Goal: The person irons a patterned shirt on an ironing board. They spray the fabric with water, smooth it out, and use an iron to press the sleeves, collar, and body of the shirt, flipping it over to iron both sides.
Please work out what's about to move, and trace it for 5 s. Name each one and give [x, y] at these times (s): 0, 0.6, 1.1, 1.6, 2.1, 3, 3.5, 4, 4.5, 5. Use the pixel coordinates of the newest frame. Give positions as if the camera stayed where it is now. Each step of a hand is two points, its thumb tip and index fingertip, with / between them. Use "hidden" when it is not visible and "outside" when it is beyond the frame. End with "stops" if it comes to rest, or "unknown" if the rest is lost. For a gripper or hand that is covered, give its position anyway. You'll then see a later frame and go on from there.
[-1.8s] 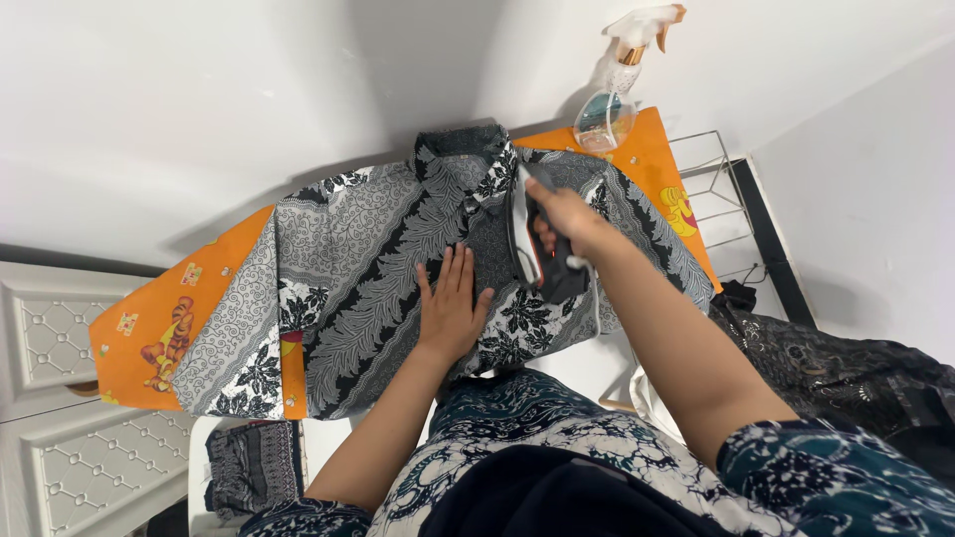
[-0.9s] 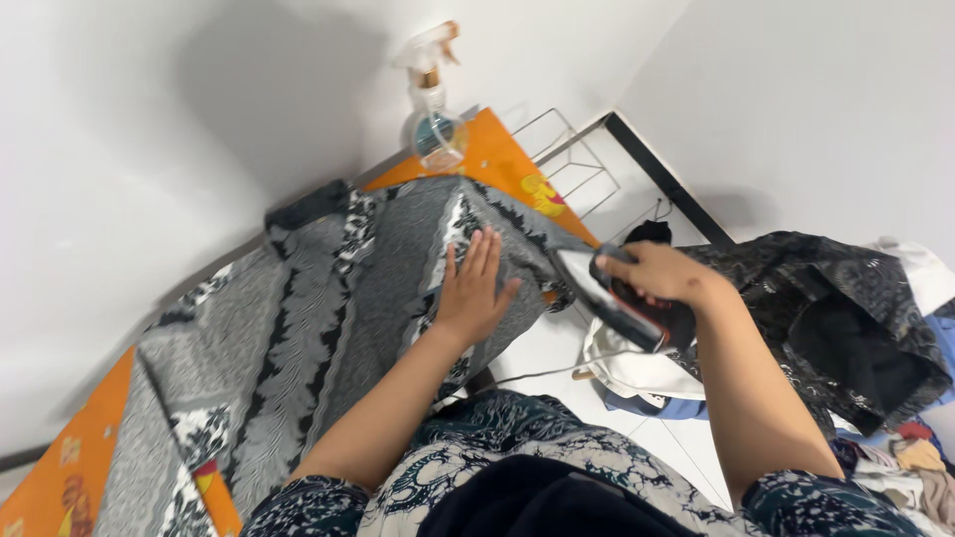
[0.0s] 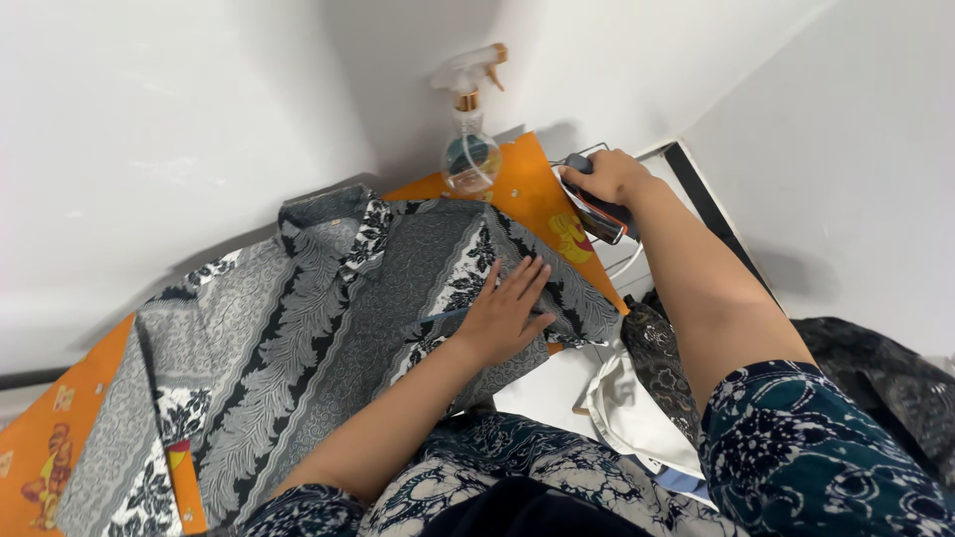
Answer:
dark grey clothes iron: [600, 201] [580, 191] [588, 183] stops
grey patterned batik shirt: [346, 346] [346, 346] [383, 348] [348, 371] [233, 361] [251, 346] [244, 369] [269, 351] [288, 348] [283, 347]
left hand: [552, 318]/[545, 267] [284, 392]/[253, 377] [254, 419]/[253, 423] [192, 405]/[207, 408] [5, 391]/[23, 381] [107, 378]/[96, 386] [151, 466]/[143, 469] [153, 493]/[152, 496] [186, 487]/[191, 492] [176, 499]/[153, 501]
right hand: [561, 174]/[592, 180] [563, 181]/[584, 155] [551, 307]/[574, 301] [537, 282]/[535, 286] [392, 180]/[389, 176] [431, 217]/[449, 200] [554, 205]/[559, 202] [473, 286]/[477, 296] [497, 306]/[498, 313] [504, 315]/[521, 318]

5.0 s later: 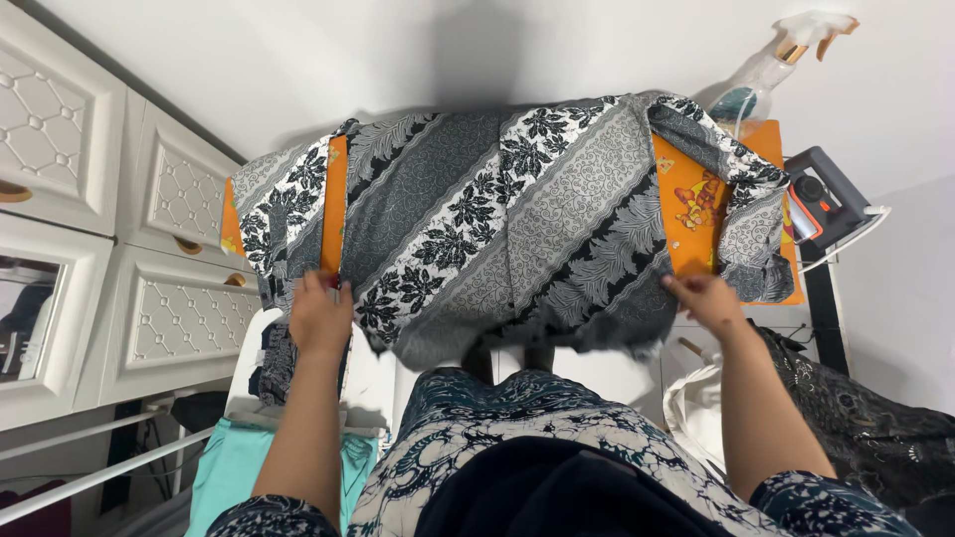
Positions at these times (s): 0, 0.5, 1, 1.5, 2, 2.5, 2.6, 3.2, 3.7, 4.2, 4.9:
dark grey clothes iron: [822, 198] [822, 198] [822, 198] [822, 198] [822, 198] [822, 198] [822, 198] [822, 198] [789, 187] [796, 202] [719, 284]
grey patterned batik shirt: [504, 206] [499, 192] [501, 189] [498, 184] [493, 182] [501, 201] [507, 203] [530, 195] [493, 189] stops
left hand: [346, 286]/[327, 279] [348, 144]/[342, 154] [341, 106]/[333, 111] [399, 106]/[349, 70] [507, 297]/[511, 246] [505, 315]/[531, 301] [504, 312]/[531, 303] [562, 313]/[565, 299] [706, 287]/[735, 240] [720, 294]/[744, 249] [506, 270]/[484, 224]
right hand: [667, 284]/[675, 295] [644, 136]/[645, 145] [656, 100]/[653, 105] [643, 113]/[665, 94] [597, 265]/[613, 234] [648, 277]/[661, 288] [654, 279]/[666, 289] [684, 294]/[696, 302] [788, 202]/[828, 174] [793, 173]/[807, 164] [739, 268]/[727, 264]

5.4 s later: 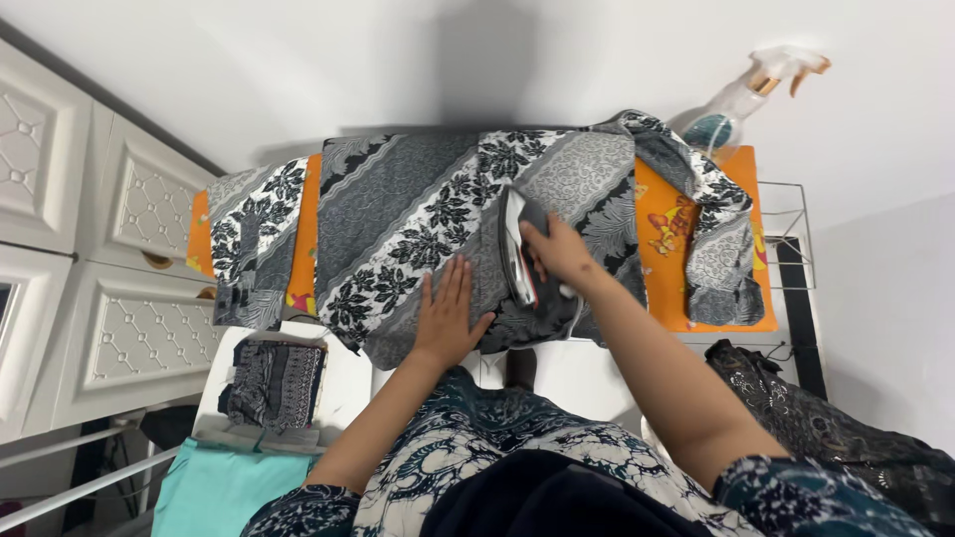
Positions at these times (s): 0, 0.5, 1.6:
dark grey clothes iron: [531, 254] [522, 185] [625, 248]
left hand: [491, 315]/[464, 264] [490, 321]/[466, 269] [542, 259]/[533, 215]
right hand: [523, 225]/[532, 230] [512, 151]/[526, 161] [626, 218]/[630, 239]

